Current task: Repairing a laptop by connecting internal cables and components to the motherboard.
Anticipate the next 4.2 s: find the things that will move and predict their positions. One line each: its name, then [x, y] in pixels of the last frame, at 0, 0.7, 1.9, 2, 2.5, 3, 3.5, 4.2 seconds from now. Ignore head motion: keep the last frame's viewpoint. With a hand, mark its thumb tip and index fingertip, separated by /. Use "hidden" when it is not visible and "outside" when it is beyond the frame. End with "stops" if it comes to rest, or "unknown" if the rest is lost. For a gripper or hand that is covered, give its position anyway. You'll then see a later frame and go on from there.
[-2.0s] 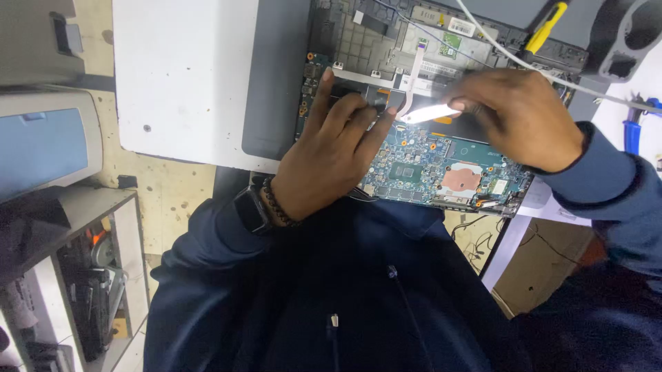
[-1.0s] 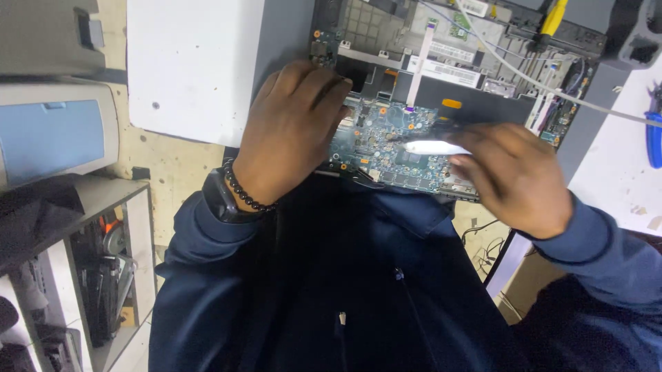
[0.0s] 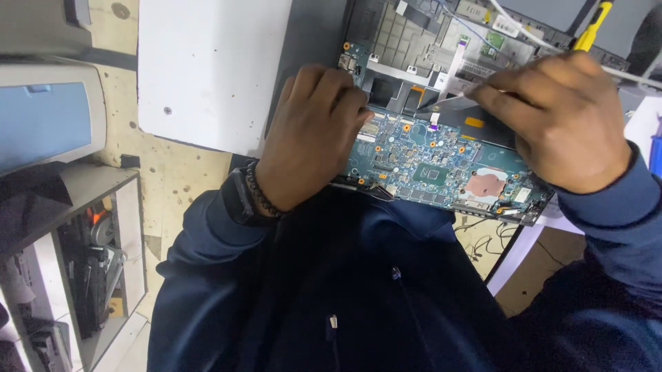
flat metal pry tool: [468, 100] [462, 110] [454, 110] [456, 110] [455, 111] [451, 113] [433, 102] [432, 103]
right hand: [494, 95]/[473, 86] [493, 107]/[455, 97] [497, 108]/[447, 102] [495, 107]/[449, 101] [477, 104]/[449, 100] [496, 114]/[458, 102] [459, 98]/[431, 88] [452, 95]/[422, 91]

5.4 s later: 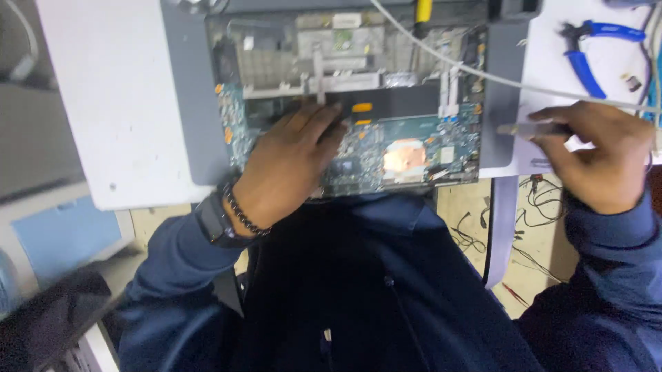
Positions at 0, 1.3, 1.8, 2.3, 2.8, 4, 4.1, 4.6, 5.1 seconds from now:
flat metal pry tool: [543, 130] [445, 177] [384, 194] [376, 197] [383, 217] [506, 165] [488, 152] [544, 132] [532, 112]
left hand: [317, 182]/[343, 126] [229, 165]/[226, 148] [239, 173]/[237, 152] [210, 178]/[205, 173] [234, 208]/[215, 190] [289, 234]/[293, 216] [294, 224]/[305, 210] [301, 214]/[309, 206] [365, 220]/[358, 215]
right hand: [531, 125]/[535, 118] [463, 158]/[432, 152] [379, 170]/[348, 163] [375, 174]/[351, 163] [373, 194]/[354, 174] [486, 149]/[514, 107] [472, 161]/[503, 123] [533, 135]/[545, 123] [525, 113]/[531, 109]

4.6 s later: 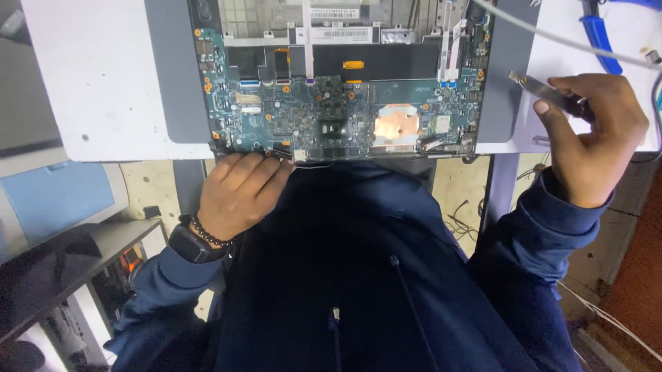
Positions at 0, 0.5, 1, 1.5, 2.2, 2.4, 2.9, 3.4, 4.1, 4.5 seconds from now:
flat metal pry tool: [551, 96] [541, 74] [523, 81] [525, 81] [522, 81] [523, 81] [556, 66] [543, 49] [539, 55] [539, 55]
left hand: [281, 172]/[290, 165] [350, 183]/[343, 178] [412, 149]/[403, 149] [413, 160]/[411, 155] [420, 169]/[428, 154] [427, 165]/[431, 154] [437, 173]/[446, 161] [361, 175]/[374, 159] [428, 169]/[439, 156] [422, 147]/[432, 136]
right hand: [540, 101]/[554, 87] [533, 75]/[540, 72] [517, 81]/[525, 70] [518, 80]/[526, 69] [514, 79]/[520, 69] [517, 81]/[522, 72] [537, 74]/[582, 41] [549, 80]/[558, 54] [454, 142]/[455, 133] [452, 165]/[441, 153]

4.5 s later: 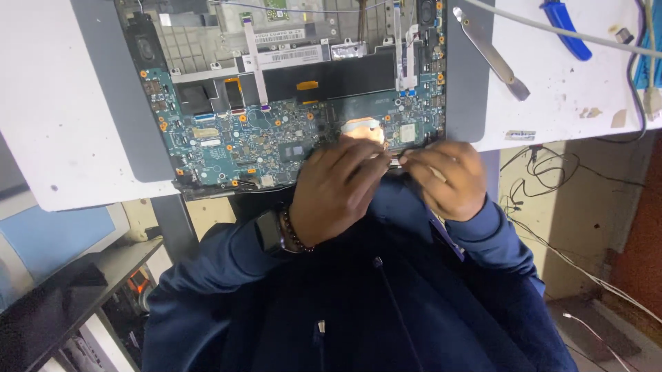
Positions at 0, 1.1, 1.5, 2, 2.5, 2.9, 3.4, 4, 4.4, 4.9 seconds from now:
cable with silver connector: [395, 160] [411, 161] [402, 158] [397, 161] [399, 156] [402, 153] [399, 154] [396, 152] [400, 155] [401, 157]
left hand: [383, 167]/[391, 155] [408, 140]/[398, 144] [409, 147]/[395, 141] [387, 165]/[376, 170] [393, 163]/[388, 157] [394, 143]/[386, 152] [381, 152]/[385, 155] [380, 150]/[387, 161] [394, 153]/[395, 151] [401, 169]/[394, 162]
right hand: [419, 178]/[409, 165] [408, 189]/[403, 173] [413, 167]/[407, 167] [411, 170]/[413, 167] [415, 161]/[414, 157] [413, 156]/[415, 154] [411, 156]/[411, 153] [410, 160]/[408, 154] [405, 163]/[408, 159] [408, 169]/[404, 163]

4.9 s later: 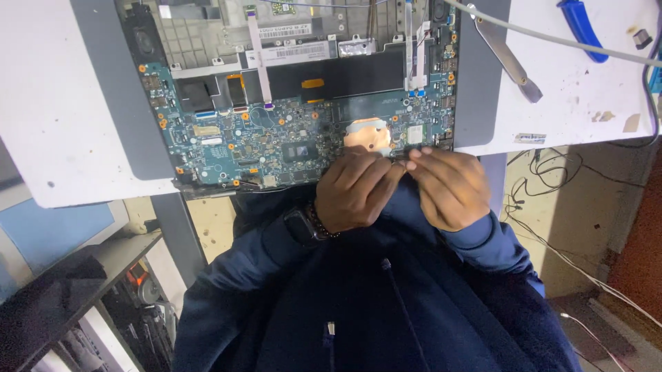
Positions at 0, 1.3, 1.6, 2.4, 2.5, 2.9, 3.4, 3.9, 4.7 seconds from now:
left hand: [405, 174]/[399, 168] [397, 156]/[389, 161] [395, 159]/[390, 160] [394, 159]/[388, 161] [394, 156]/[387, 166] [391, 156]/[390, 159] [398, 155]/[393, 140] [394, 154]/[395, 147] [396, 142]/[395, 151]
right hand: [412, 175]/[408, 168] [415, 164]/[417, 162] [417, 160]/[418, 159] [414, 171]/[413, 163] [416, 174]/[409, 162] [415, 157]/[415, 157] [409, 151]/[424, 154] [410, 154]/[423, 154] [410, 155]/[414, 157]

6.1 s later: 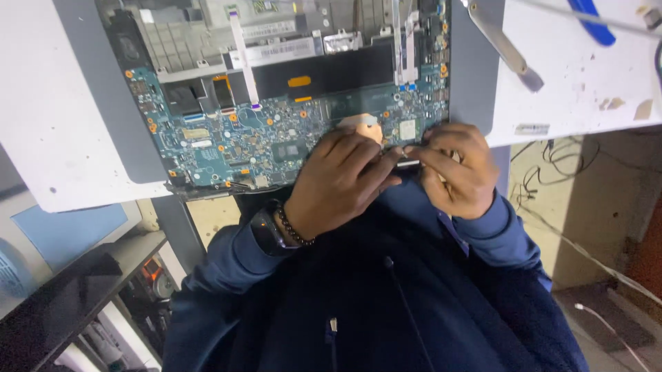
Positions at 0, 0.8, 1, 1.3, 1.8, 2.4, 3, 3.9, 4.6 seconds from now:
black cable with flat connector: [242, 185] [242, 185] [242, 185] [242, 185] hidden hidden [246, 184] [248, 170] [242, 171]
left hand: [403, 180]/[398, 149] [386, 174]/[392, 151] [390, 170]/[389, 152] [390, 171]/[385, 158] [307, 185]/[303, 168] [274, 193]/[276, 184] [231, 196]/[223, 186] [227, 184]/[224, 180] [222, 185]/[215, 189]
right hand: [424, 158]/[412, 155] [417, 172]/[409, 157] [410, 177]/[404, 154] [396, 169]/[406, 150] [396, 178]/[408, 148] [370, 183]/[373, 172] [322, 212]/[322, 206] [244, 186]/[246, 178] [236, 183]/[243, 179]

